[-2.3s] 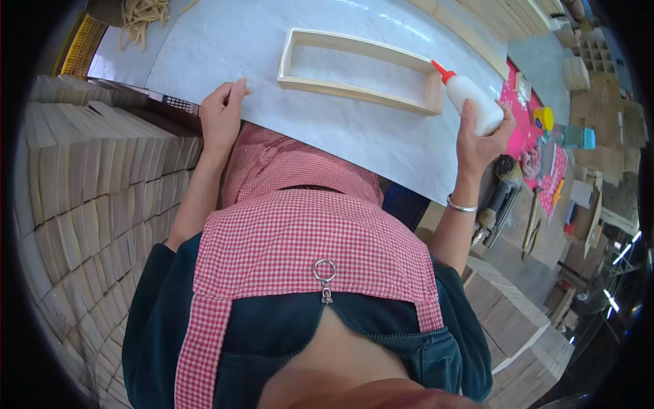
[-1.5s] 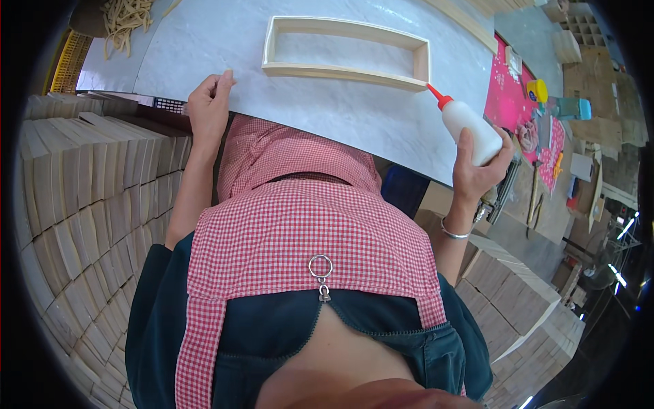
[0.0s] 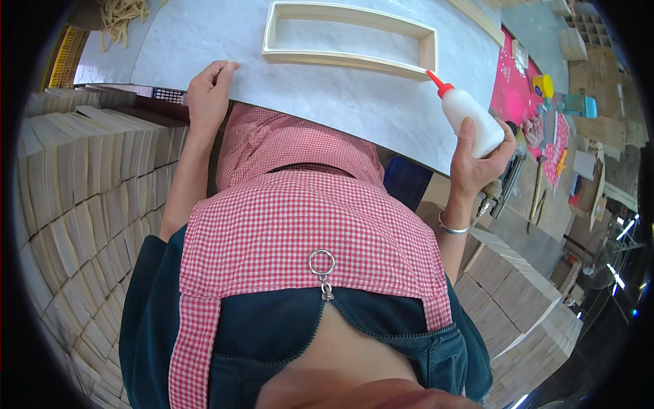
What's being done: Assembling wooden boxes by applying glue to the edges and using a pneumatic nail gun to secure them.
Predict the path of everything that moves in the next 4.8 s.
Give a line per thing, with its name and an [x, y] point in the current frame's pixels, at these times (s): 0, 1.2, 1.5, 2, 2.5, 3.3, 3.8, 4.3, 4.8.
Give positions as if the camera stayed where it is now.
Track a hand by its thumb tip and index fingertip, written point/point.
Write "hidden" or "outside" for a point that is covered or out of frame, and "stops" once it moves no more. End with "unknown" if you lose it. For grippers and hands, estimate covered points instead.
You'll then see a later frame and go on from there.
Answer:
white glue bottle with red nozzle: [469, 120] [529, 90] stops
flat wooden base panel: hidden [550, 315] [555, 301] [608, 245] [396, 6] [344, 35] [346, 34] [350, 35] [336, 40]
left hand: [230, 68]/[235, 70] [218, 9]/[215, 32] [212, 9]/[215, 34] [224, 31]/[227, 23] [264, 65]/[262, 46] [258, 61]/[254, 58] [264, 50]/[257, 48] [272, 50]/[265, 50] [256, 60]/[254, 54]
right hand: [465, 119]/[496, 120] [588, 225]/[582, 241] [552, 291]/[544, 307] [585, 246]/[589, 260] [441, 70]/[456, 6] [372, 70]/[362, 19] [361, 57]/[356, 22] [362, 56]/[356, 21] [384, 61]/[389, 31]

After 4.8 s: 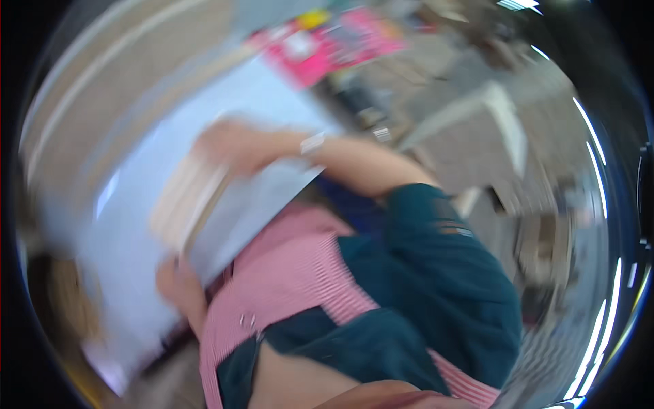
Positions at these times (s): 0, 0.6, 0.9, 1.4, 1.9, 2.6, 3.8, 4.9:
flat wooden base panel: [194, 194] [200, 180] [197, 183] [197, 170] [190, 184] [196, 183] [194, 184] [191, 189]
yellow pneumatic nail gun: [360, 102] [360, 102] [360, 102] [360, 102] [360, 102] [360, 102] [360, 102] [358, 82]
left hand: [181, 257]/[176, 256] [180, 257]/[173, 257] [175, 261]/[168, 260] [216, 192]/[193, 183] [231, 175]/[213, 166] [232, 173]/[213, 165] [231, 173]/[212, 166] [243, 146]/[219, 140]
right hand: [226, 168]/[205, 152] [260, 136]/[257, 133] [260, 142]/[257, 141] [230, 124]/[228, 122] [223, 131]/[224, 129] [256, 151]/[257, 150] [254, 138]/[249, 135] [357, 93]/[365, 89]

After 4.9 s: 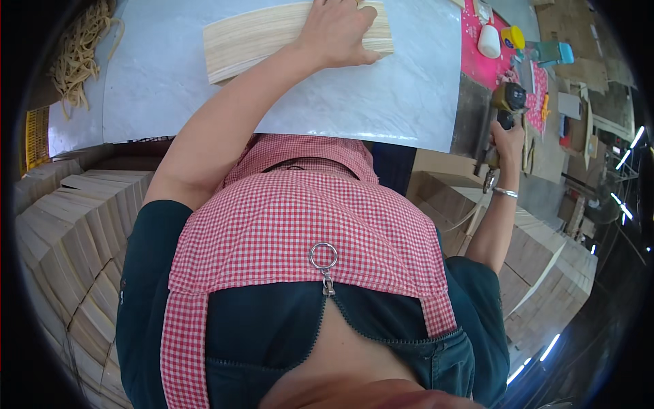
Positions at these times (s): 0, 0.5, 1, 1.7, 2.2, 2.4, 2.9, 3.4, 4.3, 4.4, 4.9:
rectangular wooden box frame: [296, 61] hidden hidden hidden hidden hidden [331, 66] [355, 51] [355, 51] [356, 50] [303, 43]
flat wooden base panel: [296, 38] [298, 38] [297, 39] [298, 40] [300, 42] [300, 43] [293, 36] [337, 23] [337, 23] [338, 22] [330, 16]
yellow pneumatic nail gun: [504, 118] [457, 86] [453, 76] [447, 49] [440, 19] [439, 15] [448, 18] [448, 69] [438, 60] [430, 59] [356, 68]
left hand: [382, 55]/[365, 26] [380, 59]/[362, 35] [378, 51]/[370, 24] [378, 49]/[372, 20] [375, 48]/[368, 24] [376, 46]/[370, 24] [320, 30]/outside [289, 61]/[281, 28] [284, 68]/[275, 34] [284, 69]/[276, 36] [291, 70]/[282, 33]
right hand: [492, 122]/[499, 126] [445, 97]/[452, 104] [438, 88]/[446, 97] [437, 59]/[446, 73] [431, 25]/[449, 49] [428, 21]/[447, 45] [439, 29]/[454, 47] [438, 82]/[447, 94] [427, 75]/[435, 81] [418, 77]/[428, 80] [349, 98]/[366, 87]

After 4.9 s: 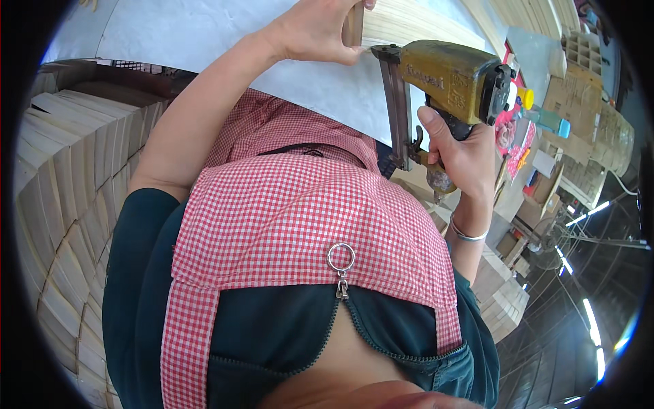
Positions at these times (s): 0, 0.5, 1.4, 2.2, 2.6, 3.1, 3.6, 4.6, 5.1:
rectangular wooden box frame: [356, 28] [355, 27] [354, 16] [357, 15] [418, 61] [417, 65] [418, 65] [411, 56] [413, 61]
flat wooden base panel: [419, 27] [415, 19] [423, 31] [424, 28] [426, 38] [423, 39] [422, 37] stops
yellow pneumatic nail gun: [445, 97] [448, 82] [460, 25] [463, 3] [505, 49] [503, 52] [504, 55] [476, 148] [476, 148]
left hand: [355, 54]/[363, 15] [360, 53]/[373, 5] [376, 39]/outside [372, 37]/outside [401, 48]/[418, 17] [400, 50]/[417, 23] [399, 52]/[416, 23] [334, 31]/[330, 25] [343, 29]/[345, 10]
right hand: [420, 115]/[430, 109] [421, 99]/[429, 95] [437, 40]/[449, 58] [456, 17]/[471, 39] [496, 50]/[500, 73] [493, 54]/[499, 76] [492, 55]/[497, 77] [485, 128]/[500, 122] [479, 73]/[471, 67]

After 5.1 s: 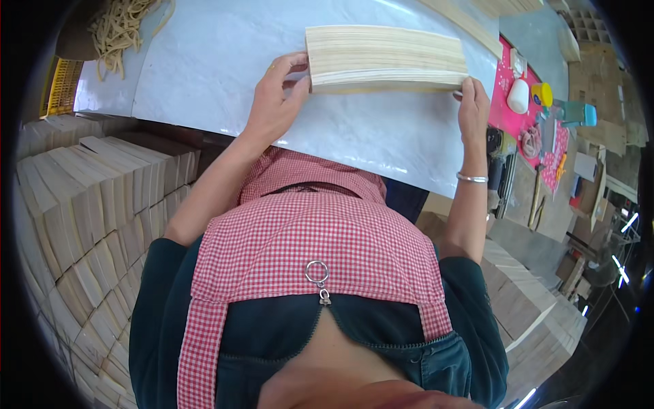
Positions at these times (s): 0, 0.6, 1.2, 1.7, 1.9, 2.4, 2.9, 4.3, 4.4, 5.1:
rectangular wooden box frame: [388, 86] [348, 51] hidden hidden hidden hidden hidden hidden hidden hidden
flat wooden base panel: [388, 56] [348, 53] hidden hidden hidden hidden hidden hidden hidden hidden
grooved wooden strip that folds into a frame: [465, 22] [465, 22] [465, 22] [465, 22] [465, 22] [465, 22] [465, 22] [465, 22] [465, 22] outside
crumpled pink rag: [530, 141] [530, 141] [530, 141] [530, 141] [530, 141] [530, 141] [530, 141] [509, 93] [524, 121] hidden
left hand: [307, 75]/[308, 57] [268, 63]/[268, 59] unknown
right hand: [469, 78]/[464, 76] [425, 64]/[427, 68] [292, 98]/[271, 74] [254, 120]/[242, 105] [254, 123]/[245, 107] [266, 139]/[258, 122] [434, 52]/[448, 40] [522, 79]/[527, 78] [540, 107]/[540, 112] [477, 32]/[477, 31]

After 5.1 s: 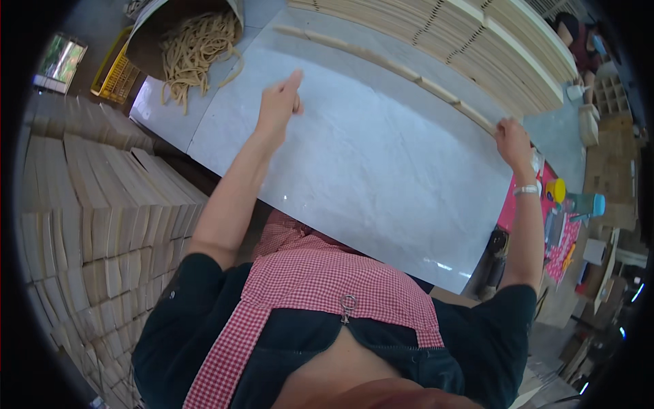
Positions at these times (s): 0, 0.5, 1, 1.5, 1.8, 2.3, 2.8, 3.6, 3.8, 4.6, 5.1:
grooved wooden strip that folds into a frame: [393, 67] [421, 99] [402, 89] [377, 144] [374, 147] [375, 149] [386, 159] [387, 176] [382, 166] [384, 155] [384, 145]
left hand: [297, 78]/[299, 89] [286, 55]/[288, 56] [293, 106]/[309, 90] [328, 115]/[327, 103] [331, 114]/[329, 101] [316, 162]/[318, 107] [312, 170]/[316, 129] [311, 173]/[317, 151] [314, 185]/[316, 129] [313, 167]/[313, 123] [308, 149]/[311, 137]
right hand: [500, 132]/[501, 130] [518, 198]/[520, 191] [449, 171]/[445, 153] [371, 173]/[385, 164] [364, 169]/[384, 168] [363, 166]/[384, 165] [386, 195]/[394, 183] [466, 199]/[467, 185] [464, 191]/[463, 177] [456, 189]/[457, 171] [457, 181]/[460, 163]

